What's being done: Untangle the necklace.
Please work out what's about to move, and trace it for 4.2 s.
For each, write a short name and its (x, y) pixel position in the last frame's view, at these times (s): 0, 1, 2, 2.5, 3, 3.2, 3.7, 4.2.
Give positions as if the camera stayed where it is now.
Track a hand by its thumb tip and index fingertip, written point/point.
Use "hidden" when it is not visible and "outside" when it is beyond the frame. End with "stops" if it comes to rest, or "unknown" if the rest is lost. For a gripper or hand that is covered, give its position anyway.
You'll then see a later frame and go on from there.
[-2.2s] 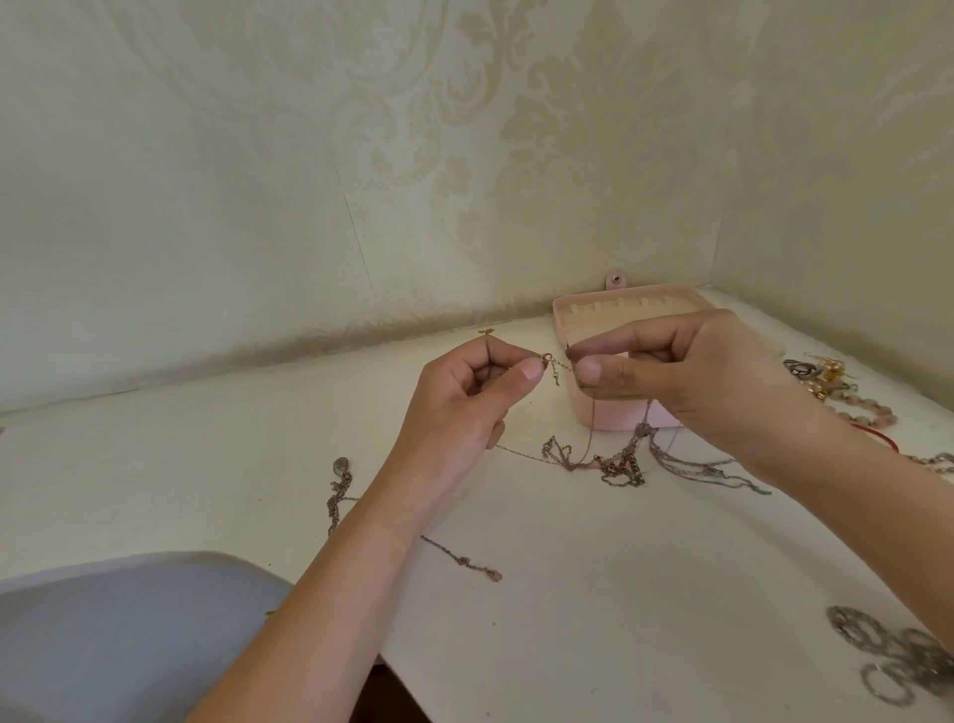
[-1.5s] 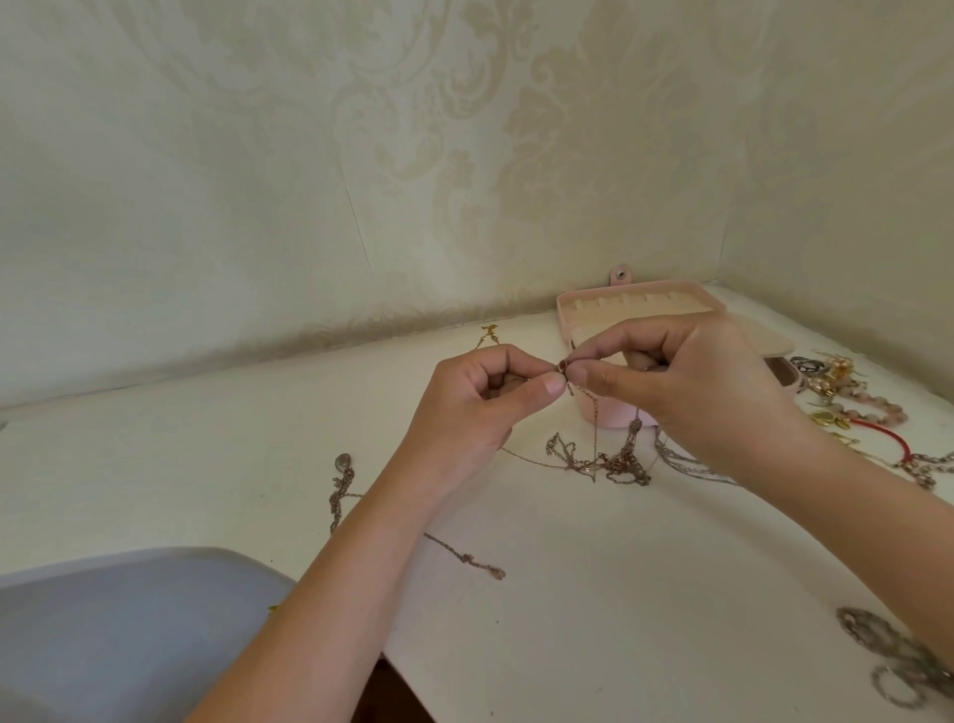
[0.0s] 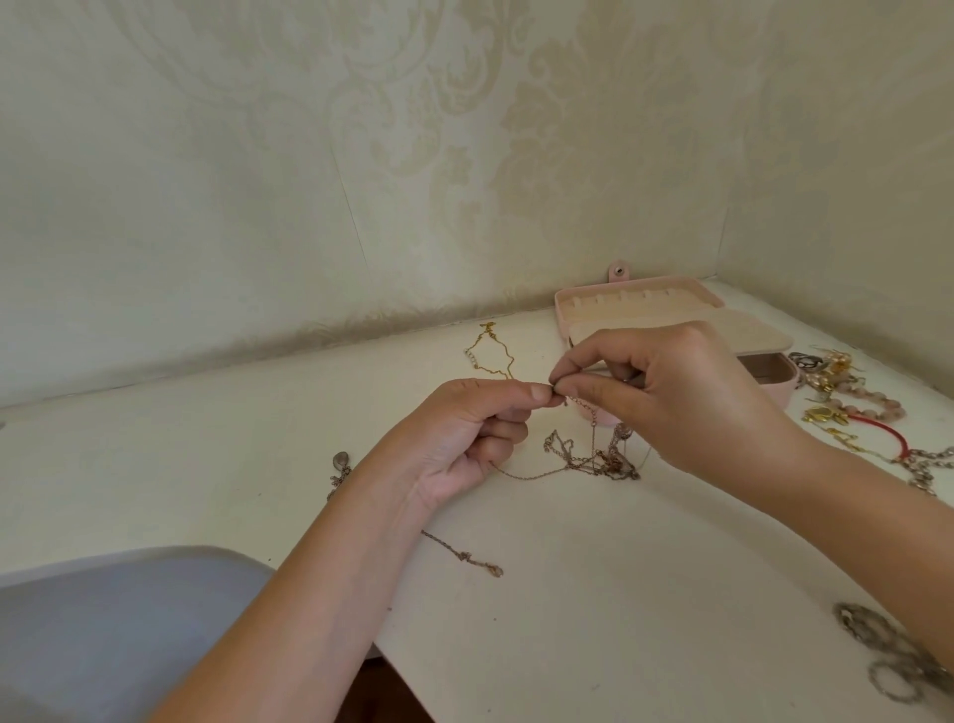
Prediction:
tangled bunch of thin necklaces: (590, 452) (608, 451) (592, 449) (619, 442) (630, 451) (582, 443) (517, 441) (492, 427)
left hand: (555, 405)/(568, 409) (556, 412)/(559, 421) (556, 378)/(571, 379) (545, 380)/(536, 342) (625, 415)/(629, 428) (572, 379)/(581, 416) (434, 359)/(451, 389) (451, 362)/(440, 352)
right hand: (556, 379)/(549, 380) (554, 428)/(556, 419) (566, 400)/(577, 415) (601, 368)/(604, 370) (594, 362)/(594, 368) (622, 357)/(621, 366) (709, 360)/(740, 388) (674, 293)/(625, 308)

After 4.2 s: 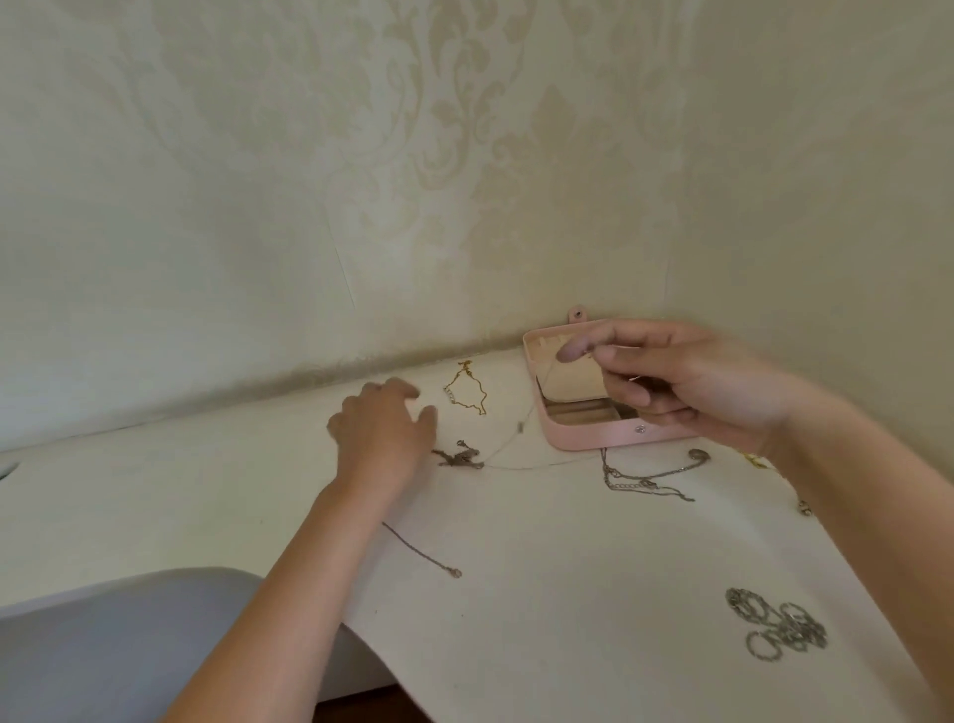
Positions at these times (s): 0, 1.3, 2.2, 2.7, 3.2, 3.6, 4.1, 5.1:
tangled bunch of thin necklaces: (464, 456) (451, 486) (429, 489) (392, 464) (415, 417) (474, 379) (489, 374) (474, 396)
left hand: (430, 400)/(421, 391) (393, 337)/(441, 335) (309, 377)/(352, 392) (236, 328)/(344, 338) (354, 303)/(409, 310) (425, 372)/(450, 387) (460, 376)/(467, 364) (442, 389)/(438, 388)
right hand: (595, 349)/(560, 360) (480, 381)/(488, 399) (364, 483)/(371, 474) (384, 438)/(382, 438) (403, 381)/(398, 366) (459, 348)/(453, 339) (456, 349)/(462, 328) (466, 387)/(444, 362)

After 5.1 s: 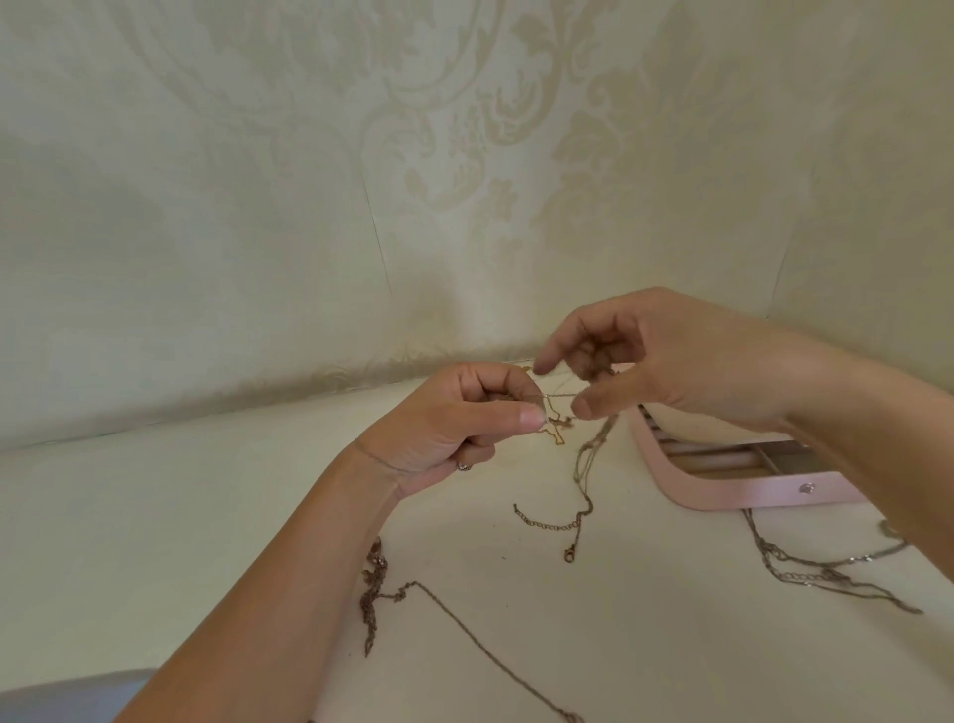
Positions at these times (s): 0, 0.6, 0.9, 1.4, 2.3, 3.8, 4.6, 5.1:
tangled bunch of thin necklaces: (589, 440) (567, 430) (539, 427) (552, 406) (513, 409) (560, 365) (529, 385) (517, 385)
left hand: (544, 428)/(536, 426) (532, 397)/(512, 396) (533, 396)/(536, 393) (509, 399)/(480, 379) (481, 383)/(531, 337) (519, 384)/(535, 296) (449, 339)/(476, 281) (473, 360)/(473, 306)
right hand: (568, 420)/(540, 386) (547, 382)/(550, 378) (551, 358)/(561, 368) (538, 394)/(548, 388) (511, 417)/(496, 417) (583, 333)/(581, 338) (602, 381)/(580, 400) (585, 405)/(600, 406)

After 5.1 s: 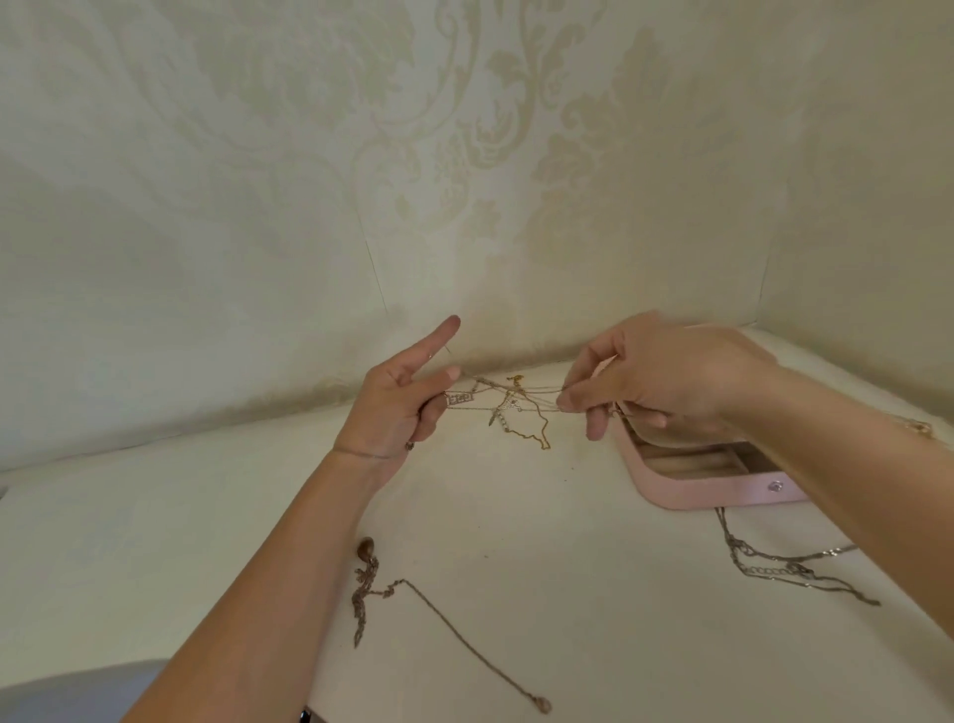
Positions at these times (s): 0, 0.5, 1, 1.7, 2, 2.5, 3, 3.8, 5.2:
tangled bunch of thin necklaces: (499, 394) (502, 401) (490, 366) (525, 424) (510, 439) (523, 499) (496, 484) (482, 465) (474, 472)
left hand: (459, 371)/(460, 319) (462, 383)/(453, 321) (504, 426)/(445, 306) (548, 513)/(483, 341) (550, 527)/(483, 345) (547, 532)/(476, 333) (545, 525)/(468, 328) (461, 402)/(423, 309) (458, 406)/(411, 297)
right hand: (561, 411)/(576, 412) (549, 358)/(572, 390) (592, 278)/(601, 330) (644, 370)/(581, 360) (643, 392)/(612, 401) (605, 547)/(573, 517) (460, 456)/(476, 435) (461, 412)/(468, 411) (467, 376)/(469, 382)

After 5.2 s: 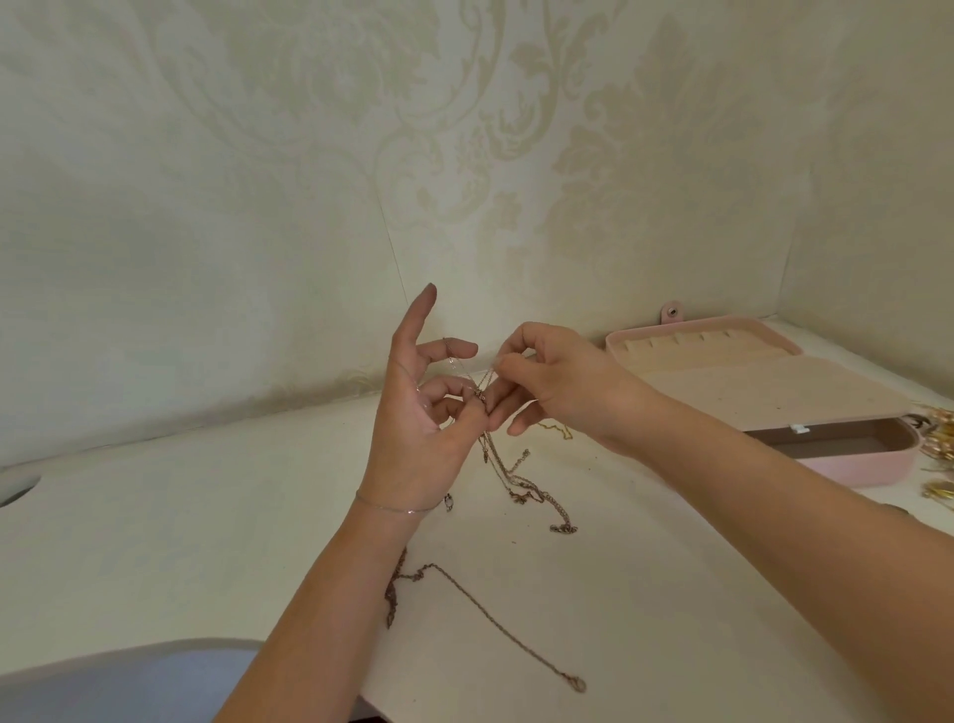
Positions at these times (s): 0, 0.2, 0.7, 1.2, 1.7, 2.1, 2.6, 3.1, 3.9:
tangled bunch of thin necklaces: (501, 459) (498, 459) (514, 442) (514, 437) (513, 450) (516, 448) (507, 441) stops
left hand: (485, 394)/(440, 285) (485, 393)/(433, 282) (474, 403)/(439, 286) (482, 411)/(425, 274) (496, 414)/(441, 273) (501, 418)/(455, 279) (498, 381)/(398, 276) (480, 388)/(391, 285) (465, 389)/(411, 305)
right hand: (491, 365)/(494, 371) (477, 397)/(475, 379) (526, 373)/(506, 386) (530, 331)/(536, 367) (497, 416)/(494, 422) (493, 405)/(490, 404) (479, 402)/(484, 395) (494, 385)/(509, 391) (520, 342)/(539, 358)

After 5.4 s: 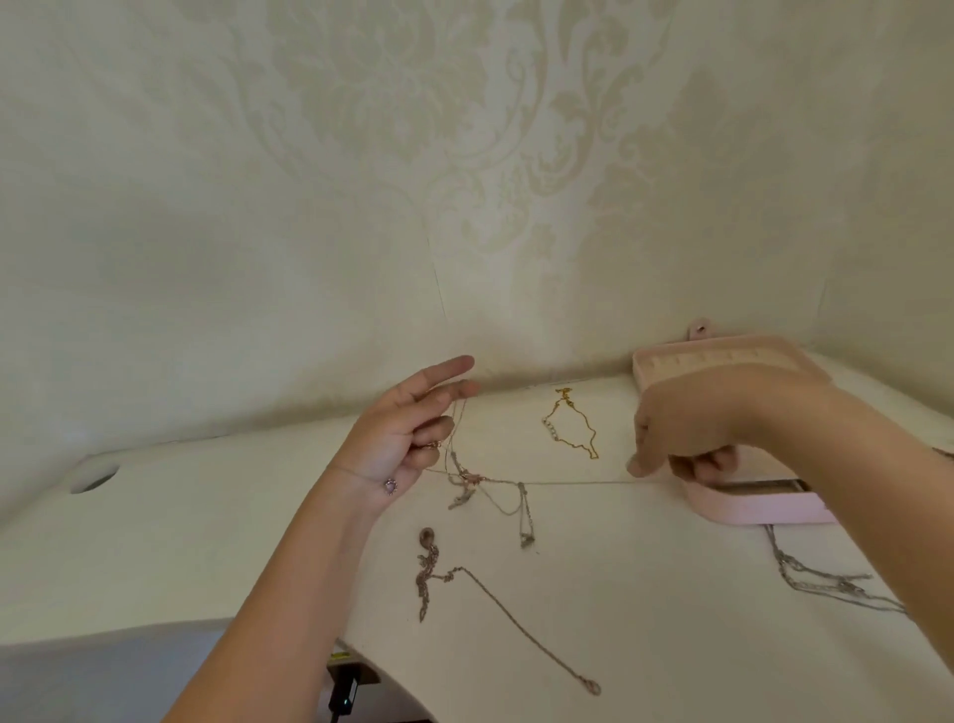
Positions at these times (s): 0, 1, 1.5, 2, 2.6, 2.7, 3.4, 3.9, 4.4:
tangled bunch of thin necklaces: (477, 480) (524, 454) (524, 465) (512, 472) (509, 474) (513, 474) (529, 422) (516, 427) (520, 417)
left hand: (451, 399)/(472, 364) (478, 331)/(512, 273) (517, 371)/(510, 295) (533, 375)/(555, 270) (520, 377)/(548, 284) (515, 382)/(543, 276) (514, 395)/(561, 257) (517, 361)/(514, 235) (515, 302)/(519, 253)
right hand: (627, 467)/(659, 475) (498, 352)/(497, 376) (500, 360)/(506, 366) (510, 350)/(532, 359) (502, 337)/(501, 372) (501, 353)/(500, 375) (525, 350)/(521, 361) (529, 363)/(513, 368) (518, 329)/(522, 348)

